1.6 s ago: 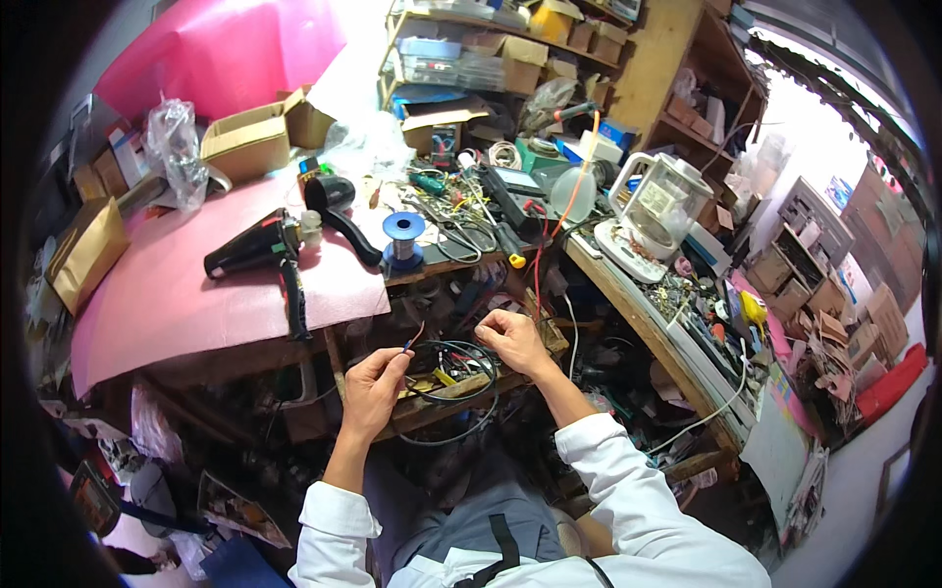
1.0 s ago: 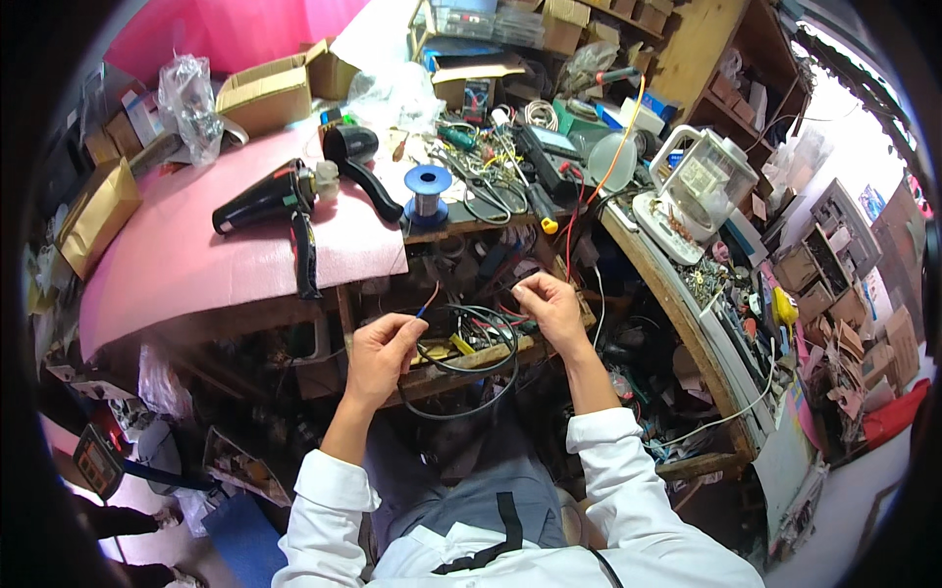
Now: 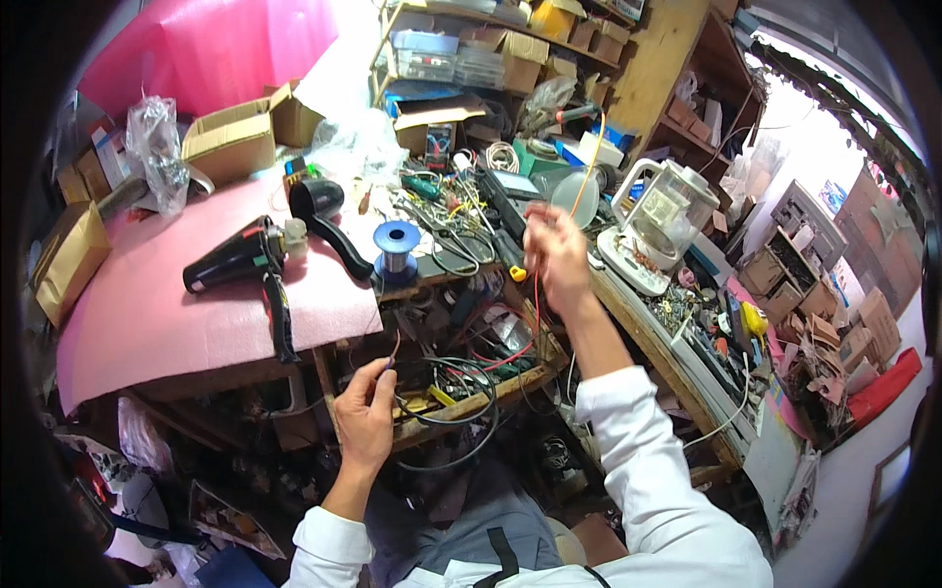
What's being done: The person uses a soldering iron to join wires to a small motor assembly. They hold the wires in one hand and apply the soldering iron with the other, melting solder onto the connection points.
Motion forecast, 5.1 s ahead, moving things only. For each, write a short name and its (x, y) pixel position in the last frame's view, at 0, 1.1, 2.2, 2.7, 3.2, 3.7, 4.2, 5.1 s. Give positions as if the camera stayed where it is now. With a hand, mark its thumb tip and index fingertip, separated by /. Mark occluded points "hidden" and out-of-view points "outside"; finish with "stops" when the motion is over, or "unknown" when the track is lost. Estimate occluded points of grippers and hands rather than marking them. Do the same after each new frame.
grey and orange soldering iron: (564, 116) (585, 143) (508, 356) (501, 362) stops
right hand: (530, 221)/(529, 210) (636, 152)/(614, 140) (523, 341)/(517, 343) (523, 338)/(519, 353) (521, 347)/(517, 357) stops

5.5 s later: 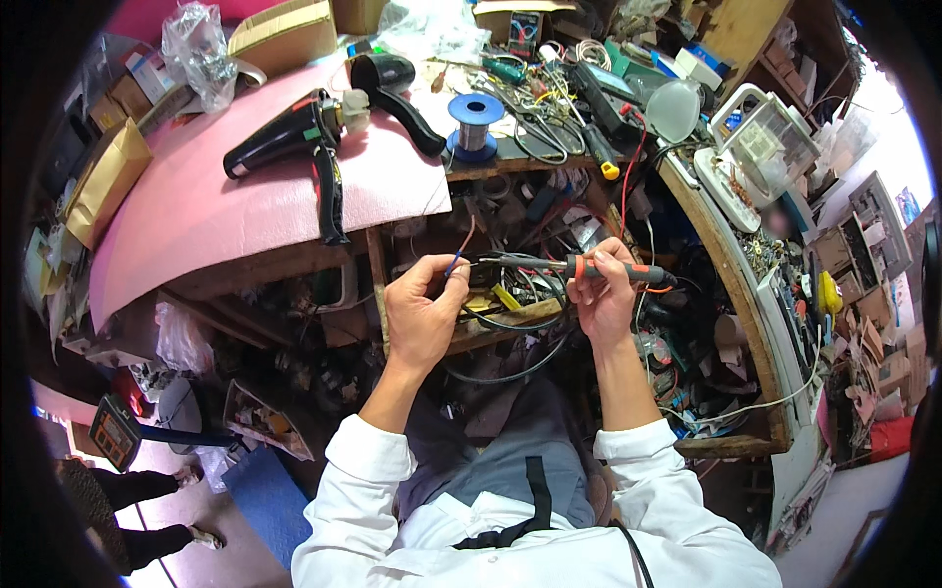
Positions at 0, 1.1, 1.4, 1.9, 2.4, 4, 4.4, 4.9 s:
grey and orange soldering iron: (578, 266) (583, 229) (585, 230) (585, 232) (586, 235) (570, 246) stops
left hand: (463, 269)/(463, 266) (439, 264)/(444, 269) (439, 264)/(442, 267) (452, 269)/(453, 269) (453, 262)/(454, 266) (460, 266)/(459, 270) stops
right hand: (600, 252)/(595, 259) (608, 215)/(596, 226) (606, 215)/(595, 227) (611, 217)/(601, 230) (607, 218)/(598, 232) (589, 224)/(584, 236) stops

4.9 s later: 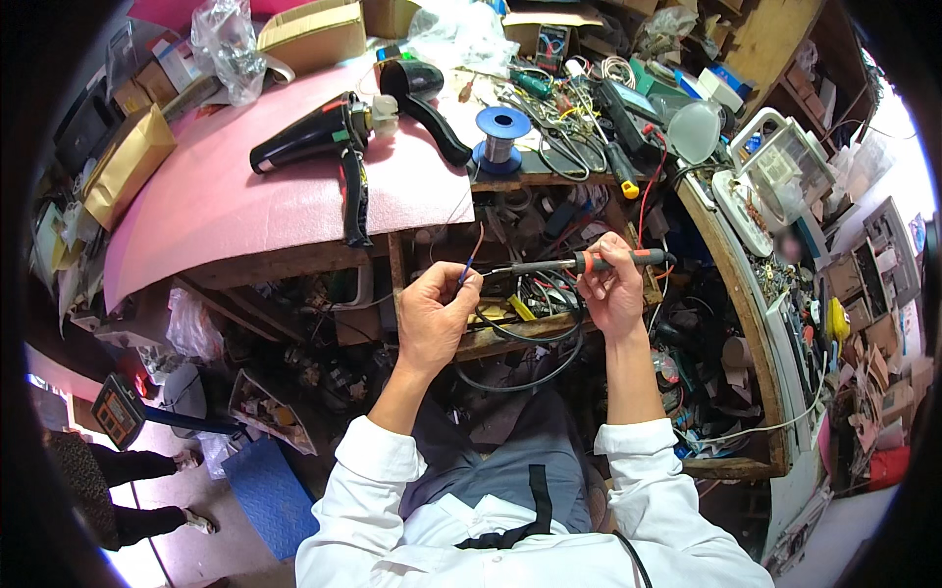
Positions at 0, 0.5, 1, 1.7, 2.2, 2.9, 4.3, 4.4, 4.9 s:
grey and orange soldering iron: (586, 262) (584, 262) (584, 262) (583, 264) (584, 262) (583, 263) (589, 259) (594, 257) (596, 243)
right hand: (607, 243)/(601, 255) (605, 243)/(599, 255) (605, 242)/(598, 255) (603, 242)/(596, 255) (605, 244)/(597, 256) (604, 244)/(598, 256) (611, 240)/(604, 254) (613, 240)/(609, 253) (620, 230)/(616, 241)

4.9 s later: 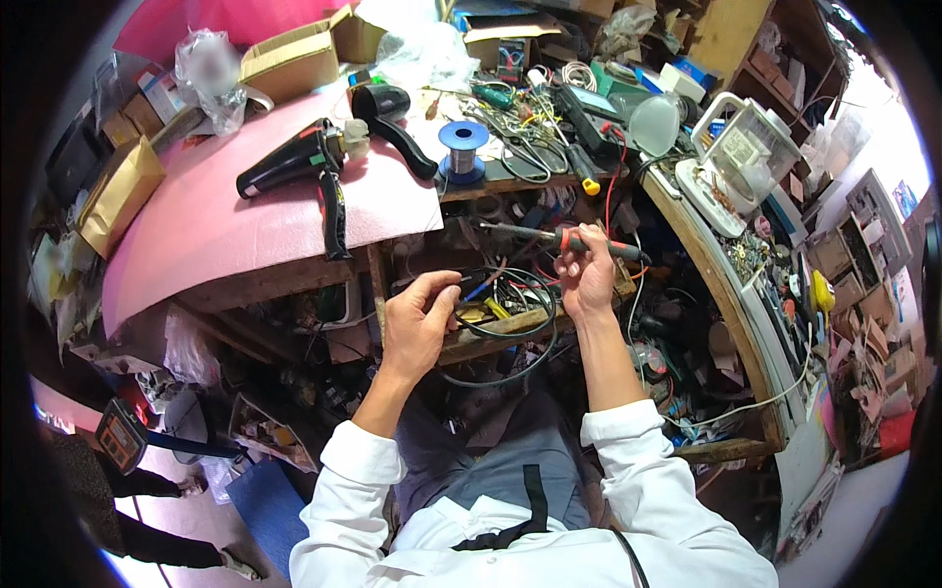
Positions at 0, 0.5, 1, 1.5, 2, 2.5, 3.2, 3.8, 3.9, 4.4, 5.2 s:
grey and orange soldering iron: (565, 240) (568, 237) (609, 257) (628, 325) (621, 345) (613, 356) (598, 379) (571, 402) (571, 402) (564, 408) (560, 408)
strand of silver solder wire: (434, 210) (434, 210) (430, 232) (440, 236) (442, 238) (438, 246) (434, 251) stops
left hand: (454, 289)/(459, 279) (448, 274)/(444, 262) (458, 302)/(462, 305) (476, 315)/(480, 313) (463, 326)/(469, 321) (472, 341)/(472, 337) stops
right hand: (587, 225)/(584, 237) (587, 222)/(586, 237) (630, 244)/(625, 254) (653, 321)/(645, 314) (646, 345)/(639, 334) (637, 357)/(633, 344) (610, 393)/(619, 372) (574, 422)/(589, 407) (571, 426)/(588, 407) (565, 427)/(579, 417) (564, 427)/(575, 416)

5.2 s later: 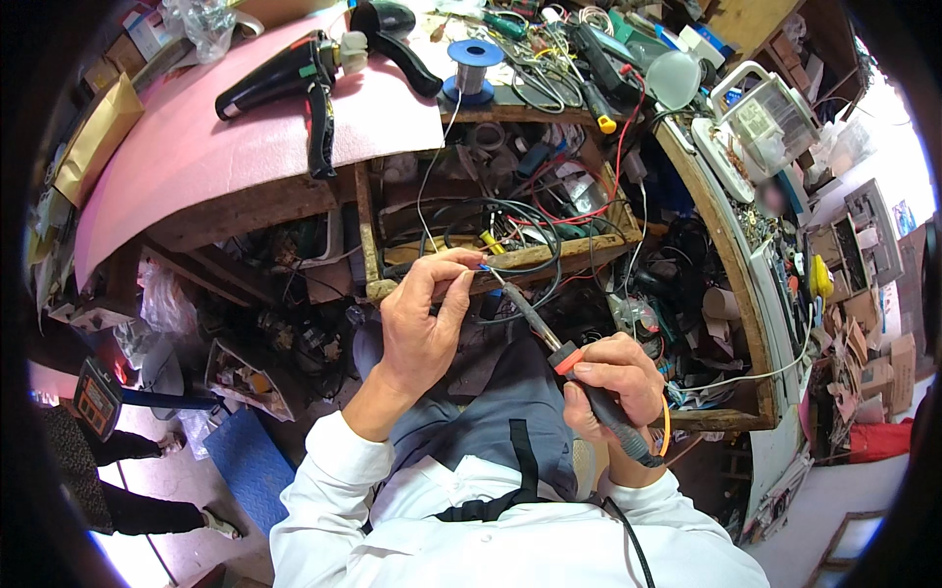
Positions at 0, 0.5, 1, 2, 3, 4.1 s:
right hand: (568, 380)/(584, 369) (564, 382)/(584, 370) (562, 383)/(581, 370) (548, 389)/(565, 379) stops

